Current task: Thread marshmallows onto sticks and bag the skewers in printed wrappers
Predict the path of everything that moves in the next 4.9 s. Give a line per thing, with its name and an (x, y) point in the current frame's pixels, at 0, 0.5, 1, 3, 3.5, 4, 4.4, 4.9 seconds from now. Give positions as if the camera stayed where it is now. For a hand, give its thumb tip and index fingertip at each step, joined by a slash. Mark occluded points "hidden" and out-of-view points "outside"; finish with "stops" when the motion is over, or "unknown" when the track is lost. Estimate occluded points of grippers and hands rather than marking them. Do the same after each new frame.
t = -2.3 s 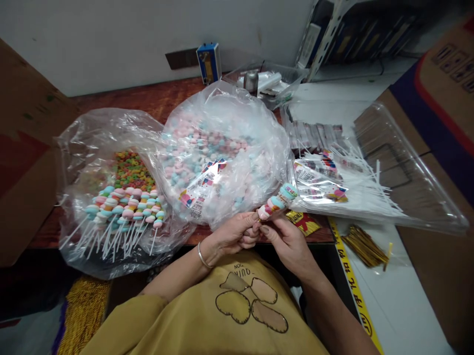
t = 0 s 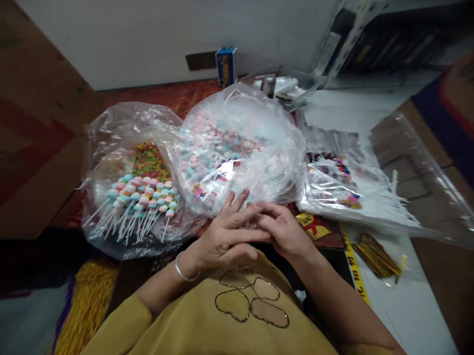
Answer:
wrapped marshmallow skewer: (253, 221) (44, 311) hidden hidden hidden hidden hidden hidden
printed clear wrapper: hidden hidden hidden (214, 181) (198, 206) (198, 210) (193, 207) (189, 208)
left hand: (256, 253)/(269, 237) (59, 294)/(8, 299) (169, 243)/(175, 235) unknown
right hand: (250, 217)/(251, 223) (181, 251)/(178, 248) (255, 261)/(261, 275) (224, 177)/(224, 181) (199, 204)/(204, 204) (206, 214)/(210, 215) (203, 205)/(214, 220) (193, 216)/(193, 205)

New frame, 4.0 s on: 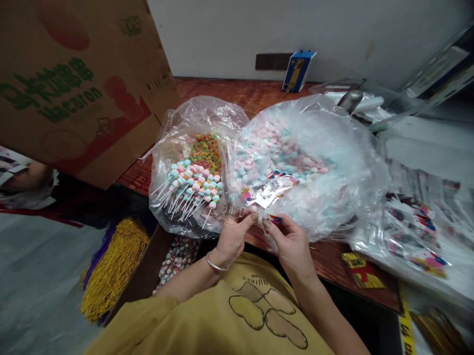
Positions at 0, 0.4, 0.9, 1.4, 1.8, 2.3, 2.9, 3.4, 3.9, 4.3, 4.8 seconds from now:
printed clear wrapper: (253, 214) (246, 209) (244, 209) (241, 211) (203, 214) (158, 223) (203, 203) (212, 204) (220, 204) (224, 204) (233, 202)
pink and white marshmallow skewer: hidden hidden hidden hidden hidden (194, 195) (239, 219) (247, 219) (251, 221) (245, 219) (242, 214)
left hand: (259, 214)/(253, 212) (253, 203)/(246, 208) (241, 198)/(242, 209) (239, 202)/(238, 209) (190, 204)/(196, 214) (144, 216)/(155, 226) (195, 196)/(199, 208) (211, 196)/(209, 206) (223, 197)/(218, 202) (226, 186)/(225, 192) (238, 184)/(239, 188)
right hand: (263, 221)/(262, 222) (258, 211)/(264, 228) (249, 218)/(252, 208) (245, 218)/(245, 214) (239, 211)/(234, 205) (186, 197)/(191, 204) (266, 242)/(257, 234) (283, 247)/(276, 238) (283, 247)/(277, 246) (268, 247)/(264, 254) (262, 239)/(255, 251)

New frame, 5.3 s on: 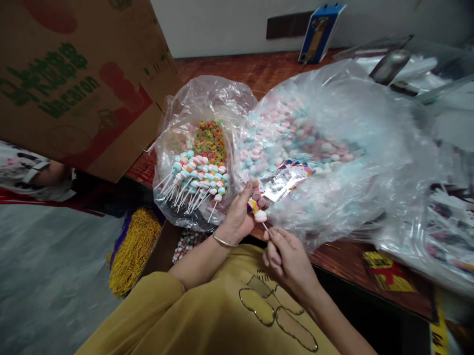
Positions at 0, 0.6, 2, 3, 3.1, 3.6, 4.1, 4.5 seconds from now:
printed clear wrapper: (251, 199) (250, 198) (296, 222) (305, 221) (306, 225) (329, 241) (320, 228) (323, 224)
pink and white marshmallow skewer: (255, 206) (251, 199) (296, 222) (305, 221) (306, 225) (329, 241) (320, 228) (323, 224)
gold twist tie: hidden hidden hidden hidden hidden (325, 247) (330, 236) hidden
left hand: (254, 179)/(258, 186) (266, 188)/(263, 189) (315, 256)/(313, 249) (312, 247)/(301, 248) (311, 246)/(302, 248) (298, 234)/(303, 241) (296, 234)/(300, 233) (296, 231)/(300, 231)
right hand: (269, 228)/(263, 239) (266, 226)/(263, 227) (309, 251)/(301, 263) (329, 247)/(323, 243) (329, 245)/(322, 243) (335, 267)/(329, 263) (333, 253)/(328, 250) (357, 260)/(347, 256)

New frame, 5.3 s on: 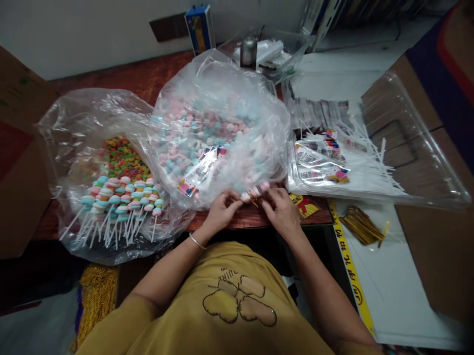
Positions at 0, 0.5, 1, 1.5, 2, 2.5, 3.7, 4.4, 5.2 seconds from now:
printed clear wrapper: (254, 192) (238, 161) (236, 166) (239, 170) (254, 189) (258, 189) (264, 185) (257, 219) (219, 221)
pink and white marshmallow skewer: (254, 192) (238, 161) (236, 166) (239, 170) (254, 189) (258, 189) (264, 185) (257, 219) (219, 221)
left hand: (246, 204)/(240, 203) (233, 174)/(225, 174) (235, 180)/(225, 180) (235, 184)/(227, 184) (238, 200)/(241, 202) (242, 203)/(247, 202) (248, 205)/(250, 202) (232, 207)/(232, 192) (224, 243)/(232, 229)
right hand: (263, 198)/(260, 188) (251, 193)/(250, 192) (261, 206)/(257, 198) (258, 200)/(255, 203) (262, 192)/(264, 197) (257, 197)/(258, 202) (253, 202)/(250, 204) (257, 205)/(256, 208) (223, 221)/(228, 220)

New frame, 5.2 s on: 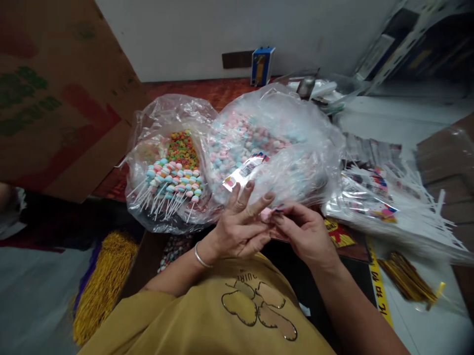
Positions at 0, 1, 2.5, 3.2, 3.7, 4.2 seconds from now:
printed clear wrapper: hidden hidden (244, 172) (245, 162) (237, 173) (240, 178)
left hand: (269, 235)/(277, 226) (194, 241)/(202, 236) (232, 191)/(237, 189) (247, 165)/(254, 162) (245, 170)/(241, 178) (238, 171)/(234, 184)
right hand: (277, 214)/(277, 216) (210, 259)/(209, 259) (257, 164)/(258, 161) (264, 153)/(261, 156) (251, 175)/(254, 184) (250, 176)/(255, 184)

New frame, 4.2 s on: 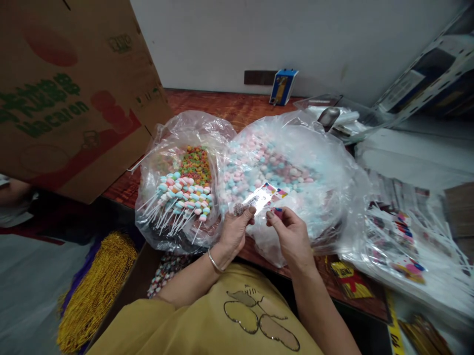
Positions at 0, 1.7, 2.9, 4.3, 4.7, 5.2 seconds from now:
printed clear wrapper: (256, 211) (243, 211) (209, 214) (123, 232) (161, 218) (176, 214)
pastel marshmallow skewer: hidden hidden hidden (182, 195) (204, 209) (213, 224)
right hand: (267, 212)/(270, 219) (253, 219)/(248, 217) (237, 224)/(235, 222) (171, 211)/(171, 211) (217, 226)/(213, 223) (241, 250)/(232, 243)

